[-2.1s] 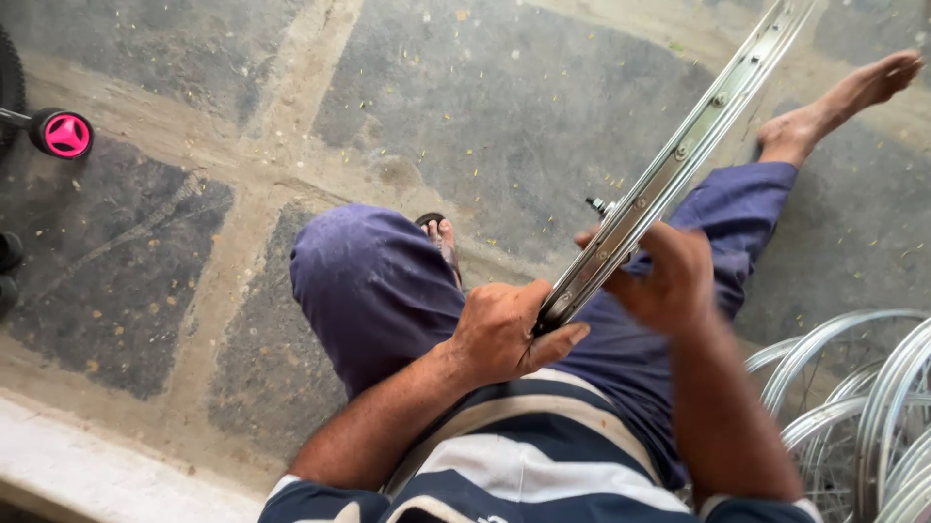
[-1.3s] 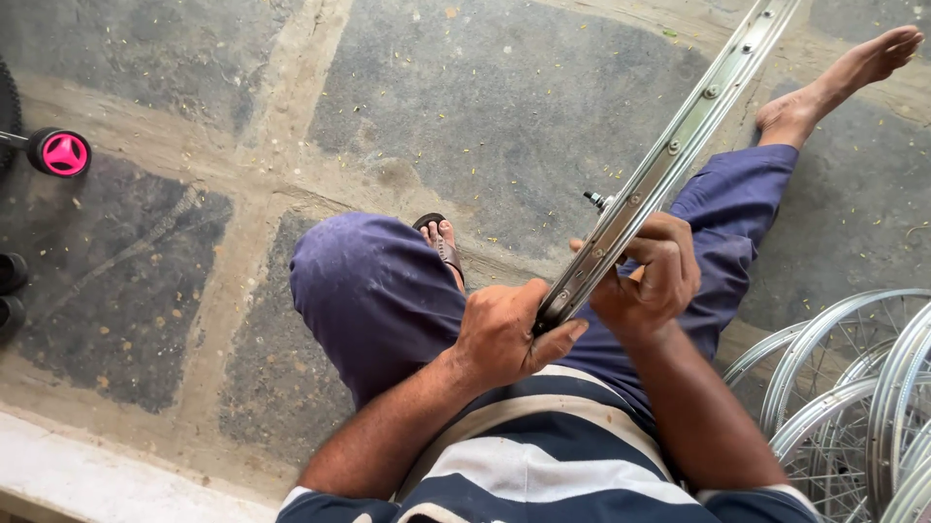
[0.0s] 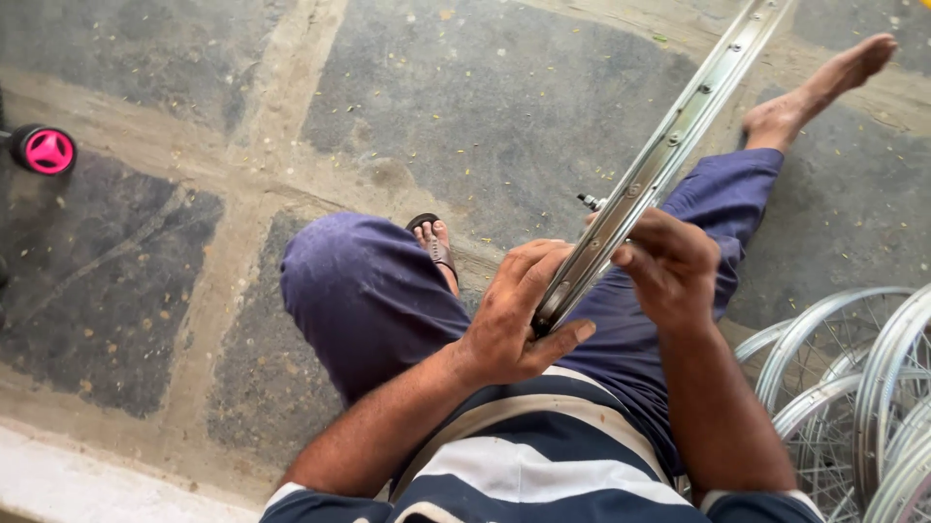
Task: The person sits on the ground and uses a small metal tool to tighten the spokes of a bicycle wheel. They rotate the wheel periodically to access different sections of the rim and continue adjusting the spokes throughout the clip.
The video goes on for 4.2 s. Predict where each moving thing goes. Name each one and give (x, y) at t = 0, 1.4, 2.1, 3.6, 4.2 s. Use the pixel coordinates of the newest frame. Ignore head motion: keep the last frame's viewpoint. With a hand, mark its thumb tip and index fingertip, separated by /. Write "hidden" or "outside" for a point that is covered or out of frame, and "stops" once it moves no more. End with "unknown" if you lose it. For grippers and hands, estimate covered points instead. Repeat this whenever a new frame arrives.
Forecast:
small round metal spoke wrench: hidden (619, 255) (600, 253) hidden hidden
left hand: (587, 329)/(571, 247) (588, 329)/(544, 263) (578, 332)/(535, 273) (587, 331)/(542, 266) (596, 337)/(555, 265)
right hand: (615, 251)/(607, 221) (579, 260)/(575, 230) (562, 235)/(574, 211) (630, 266)/(619, 235) (580, 236)/(622, 214)

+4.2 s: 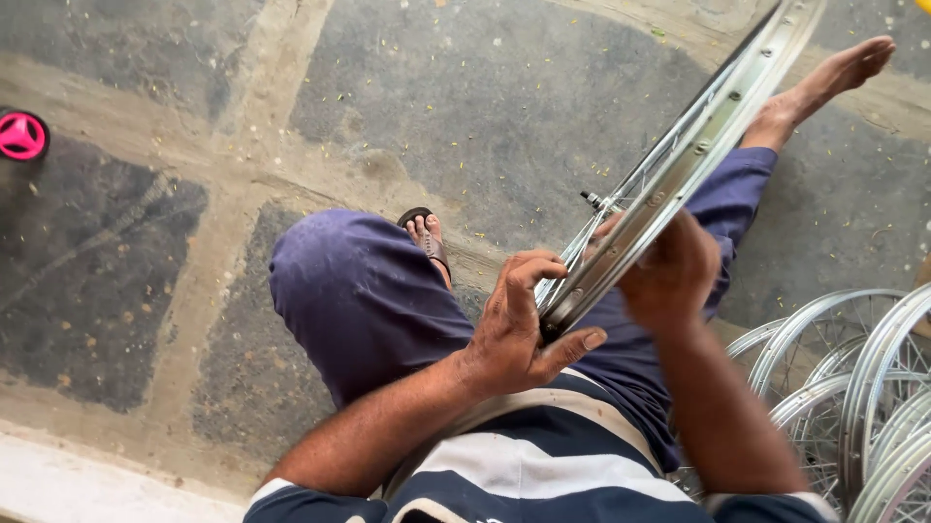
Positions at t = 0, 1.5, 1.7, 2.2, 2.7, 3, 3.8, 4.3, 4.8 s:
silver spoked bicycle wheel: (672, 171) (675, 174) (680, 175) (691, 165) (697, 172) (691, 170) (646, 179) (691, 172) (690, 184)
left hand: (599, 342)/(560, 268) (596, 337)/(556, 315) (597, 339)/(552, 317) (601, 337)/(559, 315) (606, 342)/(566, 314) (597, 339)/(562, 313) (659, 224)/(657, 86) (576, 325)/(590, 248) (577, 333)/(606, 246)
right hand: (586, 239)/(630, 218) (599, 234)/(605, 213) (593, 239)/(629, 262) (594, 261)/(599, 226) (575, 228)/(595, 203) (635, 288)/(606, 246) (624, 224)/(614, 203) (631, 270)/(616, 255) (621, 273)/(628, 230)

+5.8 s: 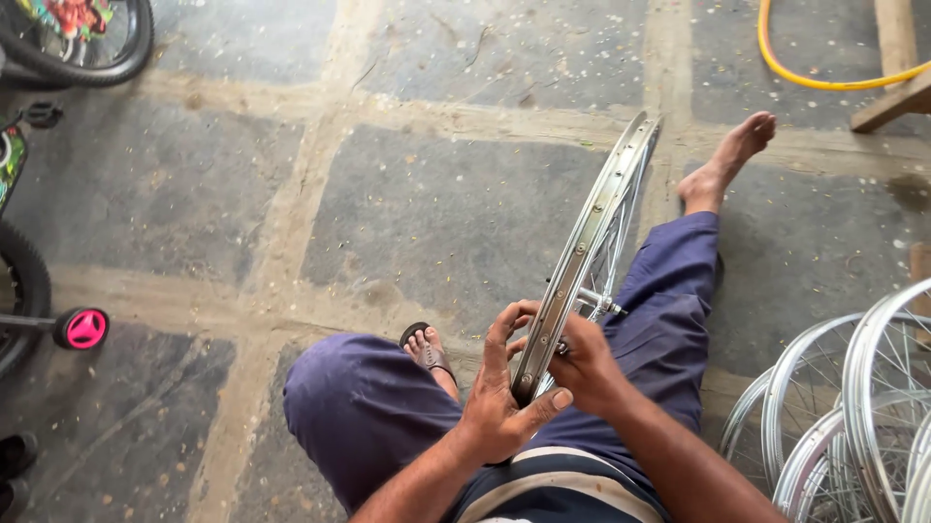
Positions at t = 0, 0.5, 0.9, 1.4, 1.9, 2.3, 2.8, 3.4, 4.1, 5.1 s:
silver spoked bicycle wheel: (591, 254) (607, 238) (604, 238) (601, 241) (594, 238) (607, 237) (600, 244) (600, 240) (597, 243) (597, 234)
right hand: (531, 346)/(522, 307) (593, 344)/(598, 306) (580, 350)/(550, 322) (576, 336)/(584, 290) (561, 299)/(577, 280) (610, 335)/(589, 300) (549, 328)/(553, 299) (547, 314)/(581, 327) (551, 326)/(553, 295) (548, 328)/(559, 295)

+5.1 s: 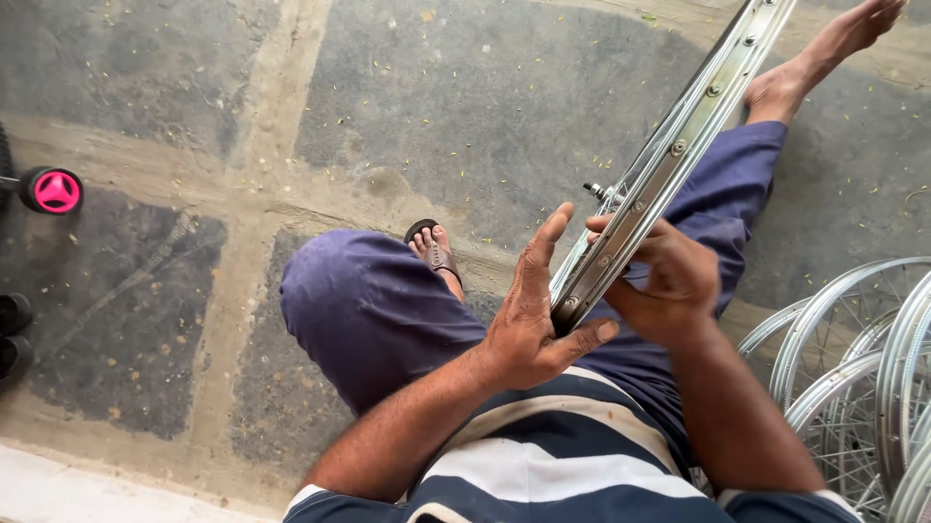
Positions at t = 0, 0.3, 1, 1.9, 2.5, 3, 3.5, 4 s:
silver spoked bicycle wheel: (669, 157) (676, 160) (636, 165) (655, 151) (651, 148) (655, 147) (660, 153) (661, 159)
small round metal spoke wrench: hidden hidden (615, 239) hidden hidden hidden hidden (613, 259)
left hand: (609, 331)/(552, 219) (616, 333)/(564, 222) (586, 295)/(569, 189) (611, 325)/(548, 205) (608, 321)/(546, 202) (603, 321)/(550, 203) (606, 324)/(553, 200) (609, 327)/(552, 210)
right hand: (589, 265)/(607, 229) (650, 275)/(608, 223) (622, 255)/(632, 232) (585, 253)/(582, 225) (590, 283)/(570, 238) (615, 280)/(610, 229) (568, 245)/(586, 197) (567, 262)/(590, 218)

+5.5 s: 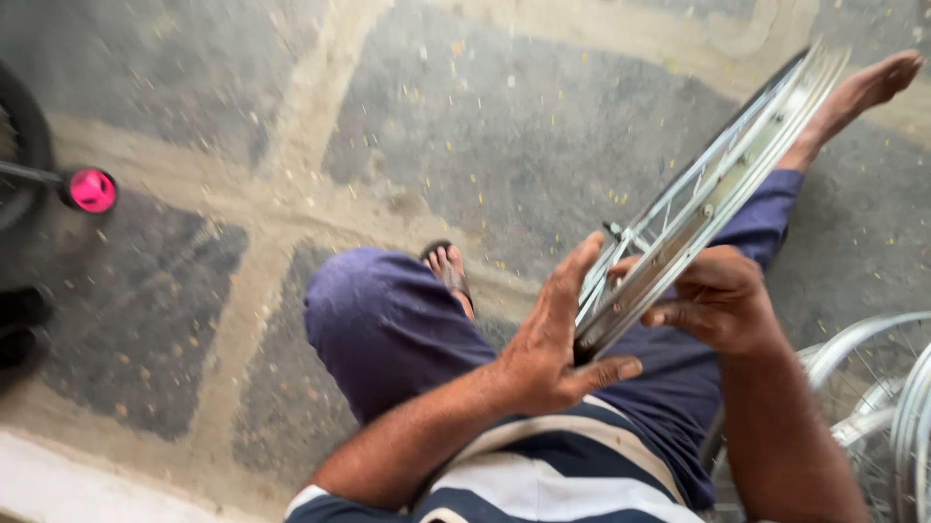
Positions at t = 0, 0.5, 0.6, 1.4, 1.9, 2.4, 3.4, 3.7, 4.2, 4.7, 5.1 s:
silver spoked bicycle wheel: (704, 203) (692, 202) (686, 209) (679, 201) (676, 200) (672, 179) (684, 182) (682, 178) (671, 179) (650, 191) (642, 193)
small round metal spoke wrench: hidden hidden (624, 295) (611, 272) (626, 271) hidden hidden hidden (650, 267) (634, 259) (625, 257)
left hand: (631, 369)/(587, 245) (628, 360)/(604, 262) (631, 356)/(612, 251) (625, 348)/(596, 236) (621, 343)/(595, 233) (621, 343)/(600, 240) (623, 349)/(605, 244) (625, 342)/(604, 239) (616, 342)/(593, 238) (606, 326)/(578, 227) (597, 328)/(571, 223)
right hand: (653, 316)/(636, 261) (604, 322)/(585, 293) (611, 273)/(604, 241) (596, 291)/(583, 268) (597, 260)/(607, 229) (645, 283)/(628, 244) (636, 294)/(606, 272) (615, 278)/(612, 258) (651, 269)/(651, 238) (610, 282)/(637, 261) (597, 277)/(629, 256)

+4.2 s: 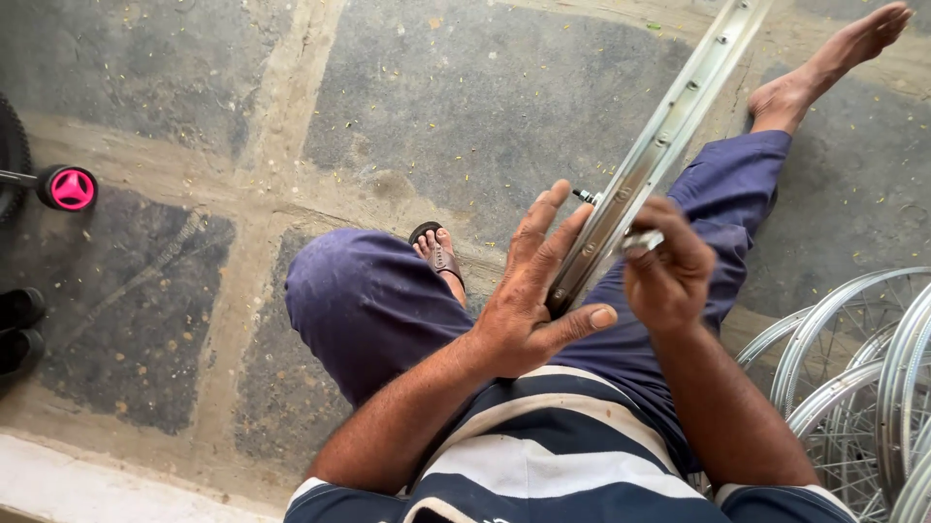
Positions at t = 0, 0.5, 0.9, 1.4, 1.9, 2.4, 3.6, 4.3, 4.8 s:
silver spoked bicycle wheel: (658, 148) (637, 163) (628, 166) (629, 158) (642, 144) (645, 141) (652, 146) (611, 177) (638, 171)
small round metal spoke wrench: (642, 243) (624, 235) (616, 234) (602, 240) hidden hidden hidden hidden (602, 262)
left hand: (608, 322)/(580, 216) (596, 306)/(563, 205) (587, 309)/(556, 202) (595, 308)/(566, 203) (600, 315)/(570, 208) (600, 315)/(572, 213) (607, 316)/(578, 215) (631, 222)/(600, 93) (565, 320)/(557, 236)
right hand: (642, 244)/(641, 213) (601, 260)/(628, 237) (588, 256)/(619, 232) (599, 256)/(598, 234) (612, 261)/(606, 211) (579, 250)/(608, 222) (625, 276)/(595, 233) (612, 216)/(583, 194) (600, 280)/(602, 252)

